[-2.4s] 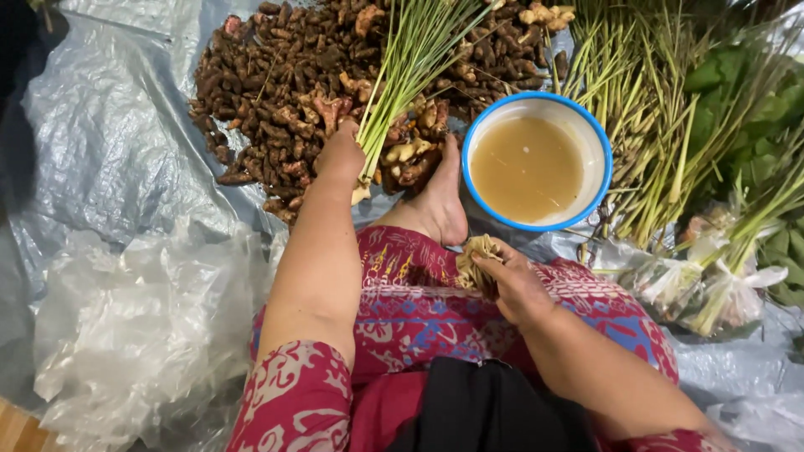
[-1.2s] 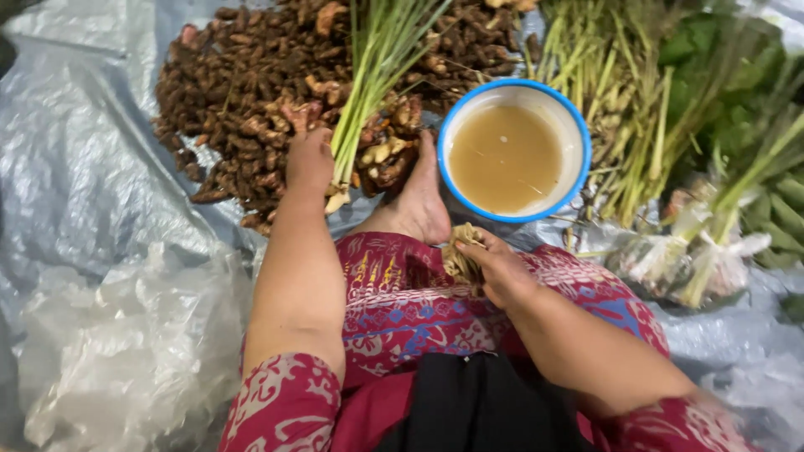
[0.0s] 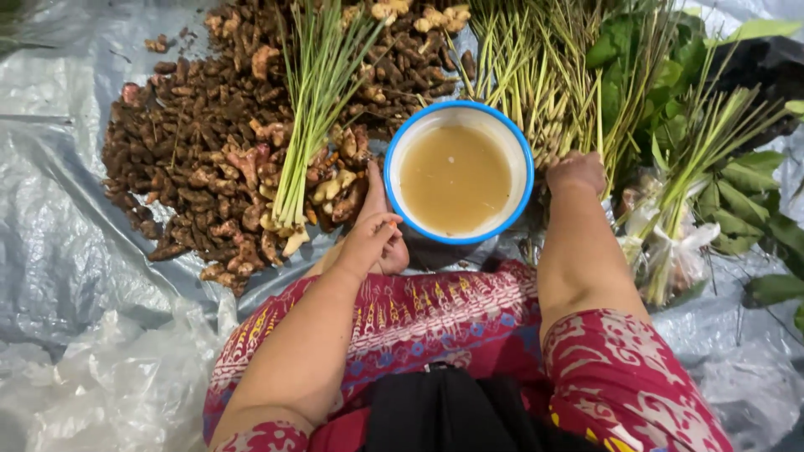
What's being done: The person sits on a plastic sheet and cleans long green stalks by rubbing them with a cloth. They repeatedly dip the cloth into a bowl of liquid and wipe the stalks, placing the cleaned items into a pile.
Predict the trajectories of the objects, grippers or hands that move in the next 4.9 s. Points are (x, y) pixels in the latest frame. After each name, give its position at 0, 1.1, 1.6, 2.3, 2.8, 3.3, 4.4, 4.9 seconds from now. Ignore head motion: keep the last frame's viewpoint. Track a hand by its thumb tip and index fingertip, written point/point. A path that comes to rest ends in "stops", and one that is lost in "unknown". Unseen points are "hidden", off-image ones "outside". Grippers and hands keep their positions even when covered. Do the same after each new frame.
crumpled beige cloth: hidden hidden hidden (587, 177) (499, 238) (419, 269) (589, 183) (483, 220)
thin green lemongrass stalk: hidden hidden hidden (597, 110) (494, 200) (312, 163) (482, 234) (394, 133)
left hand: (392, 226)/(401, 219) (391, 231)/(404, 228) (395, 231)/(404, 226) (390, 226)/(399, 223) (400, 233)/(411, 225) (372, 254)/(381, 255) (356, 306)/(365, 312) (369, 268)/(380, 266)
right hand: (553, 154)/(575, 160) (602, 167)/(616, 164) (555, 159)/(573, 160) (584, 154)/(588, 161) (491, 245)/(494, 248) (411, 272)/(406, 249) (618, 180)/(606, 168) (522, 191)/(485, 193)

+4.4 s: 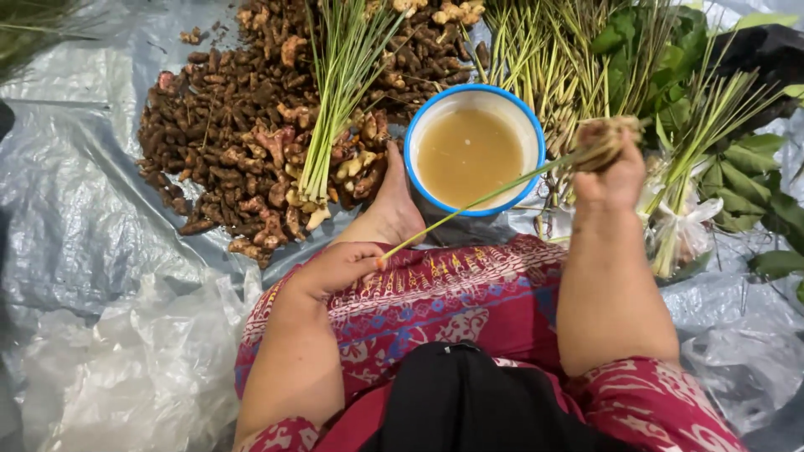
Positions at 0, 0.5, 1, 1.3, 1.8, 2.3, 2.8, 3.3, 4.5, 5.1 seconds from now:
crumpled beige cloth: (603, 142) (506, 169) (490, 176) (590, 141) (597, 143) (454, 200) (628, 141) (630, 150) (451, 186) (457, 192)
thin green lemongrass stalk: (502, 190) (422, 95) (477, 188) (505, 185) (413, 102) (467, 176) (514, 192) (470, 118) (472, 137) (471, 166)
left hand: (382, 260)/(390, 267) (395, 223)/(405, 222) (419, 244)/(428, 251) (380, 252)/(389, 259) (367, 219)/(375, 222) (421, 240)/(429, 246) (388, 259)/(394, 268) (374, 234)/(380, 248) (405, 241)/(412, 243) (428, 241)/(429, 249)
right hand: (631, 136)/(619, 127) (543, 139)/(508, 145) (499, 160)/(493, 152) (598, 137)/(602, 136) (616, 135)/(616, 133) (465, 183)/(460, 172) (647, 143)/(643, 134) (660, 154)/(647, 137) (472, 173)/(462, 160) (465, 180)/(462, 170)

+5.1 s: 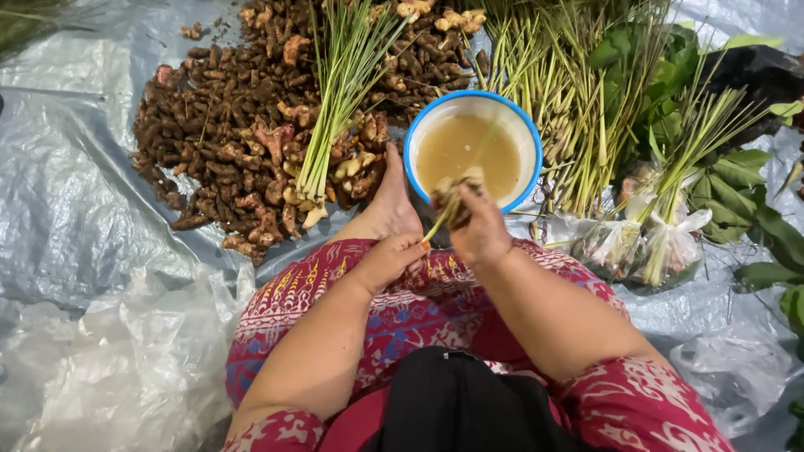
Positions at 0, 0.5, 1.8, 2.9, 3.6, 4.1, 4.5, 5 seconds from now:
crumpled beige cloth: (455, 198) (476, 184) (415, 226) (444, 209) (460, 204) (586, 174) (624, 180) (448, 204)
thin green lemongrass stalk: (470, 173) (482, 179) (246, 168) (354, 182) (445, 194) (435, 202) (402, 172) (430, 181)
left hand: (425, 245)/(425, 254) (430, 245)/(432, 254) (309, 192)/(322, 197) (365, 228)/(375, 243) (414, 269)/(414, 286) (409, 261)/(407, 278) (399, 234)/(400, 251) (416, 240)/(415, 252)
right hand: (463, 187)/(460, 177) (478, 169)/(473, 166) (403, 234)/(400, 221) (445, 210)/(437, 183) (448, 189)/(449, 179) (611, 130)/(602, 131) (655, 144)/(647, 144) (460, 211)/(462, 192)

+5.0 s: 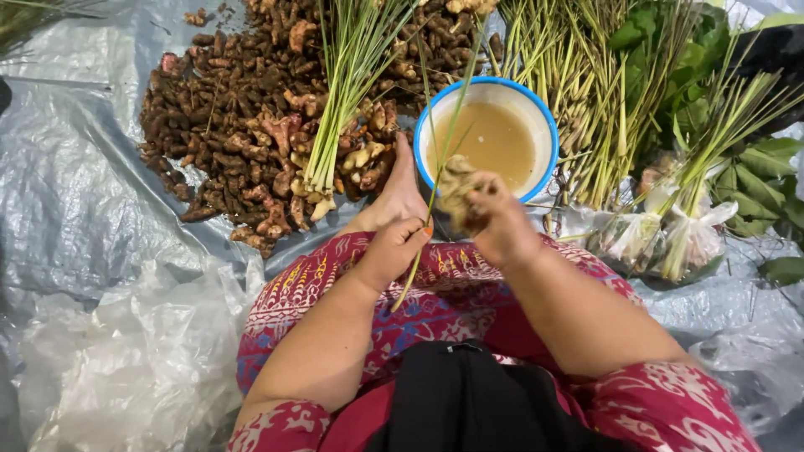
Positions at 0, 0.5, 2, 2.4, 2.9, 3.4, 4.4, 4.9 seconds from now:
crumpled beige cloth: (460, 193) (459, 196) (457, 228) (452, 242) (505, 222) (452, 249) (443, 267) (435, 288)
thin green lemongrass stalk: (441, 169) (468, 164) (460, 223) (463, 203) (504, 208) (464, 189) (275, 213) (303, 200)
left hand: (427, 231)/(425, 243) (440, 242)/(433, 254) (450, 264)/(445, 276) (441, 266)/(442, 281) (451, 295)/(456, 301) (445, 294)/(435, 282) (374, 246)/(383, 250) (352, 220)/(366, 226)
right hand: (473, 201)/(475, 182) (459, 191)/(456, 186) (458, 221)/(458, 202) (451, 233)/(450, 210) (502, 208)/(499, 197) (447, 254)/(444, 232) (439, 282)/(433, 255) (431, 293)/(429, 288)

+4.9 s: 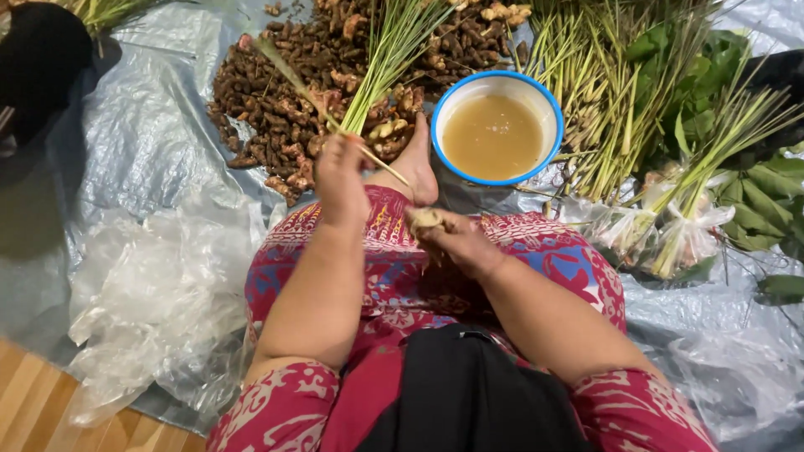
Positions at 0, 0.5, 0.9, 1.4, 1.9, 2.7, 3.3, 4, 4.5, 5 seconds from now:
crumpled beige cloth: (425, 226) (438, 213) (441, 200) (451, 197) (449, 198) (561, 118) (598, 137) (590, 180) (494, 195) (433, 201)
thin green lemongrass stalk: (324, 116) (344, 71) (361, 63) (373, 66) (373, 64) hidden hidden hidden hidden hidden
thick green lemongrass stalk: hidden hidden hidden hidden hidden hidden (631, 108) (630, 96) (579, 87) (408, 96)
left hand: (361, 141)/(371, 150) (339, 124)/(341, 131) (348, 100)/(349, 110) (359, 105)/(356, 104) (352, 107)/(353, 105) (424, 164)/(432, 160) (434, 182)/(439, 184) (430, 180)/(436, 184) (447, 181)/(456, 178) (416, 183)/(422, 181)
right hand: (420, 230)/(420, 226) (434, 215)/(433, 211) (438, 197)/(436, 191) (447, 188)/(445, 184) (447, 189)/(446, 185) (558, 110)/(551, 104) (587, 148)/(590, 150) (607, 133)/(608, 140) (502, 185)/(507, 193) (426, 219)/(420, 200)

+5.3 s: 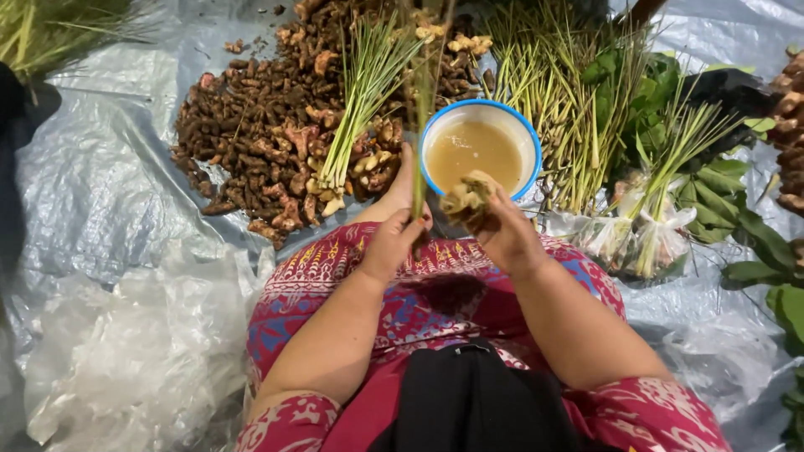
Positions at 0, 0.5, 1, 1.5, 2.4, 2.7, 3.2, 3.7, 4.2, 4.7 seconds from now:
crumpled beige cloth: (466, 201) (474, 217) (558, 185) (584, 190) (535, 194) (586, 179) (449, 218) (508, 209) (578, 192) (446, 228)
thick green lemongrass stalk: (422, 132) (491, 190) (509, 218) (384, 147) (498, 225) (486, 220) (461, 181) (502, 214) (384, 218) (473, 176)
left hand: (421, 224)/(426, 218) (451, 251)/(449, 264) (430, 274)/(430, 283) (364, 235)/(373, 230) (420, 276)/(430, 274) (373, 282)/(387, 279) (425, 248)/(434, 251) (424, 283)/(429, 291) (355, 268)/(366, 267) (442, 252)/(443, 262)
right hand: (482, 206)/(480, 175) (471, 206)/(475, 200) (569, 173)/(571, 175) (621, 182)/(604, 183) (546, 176)/(538, 192) (606, 164)/(589, 174) (445, 216)/(443, 213) (526, 186)/(514, 197) (614, 177)/(592, 174) (461, 218)/(449, 193)

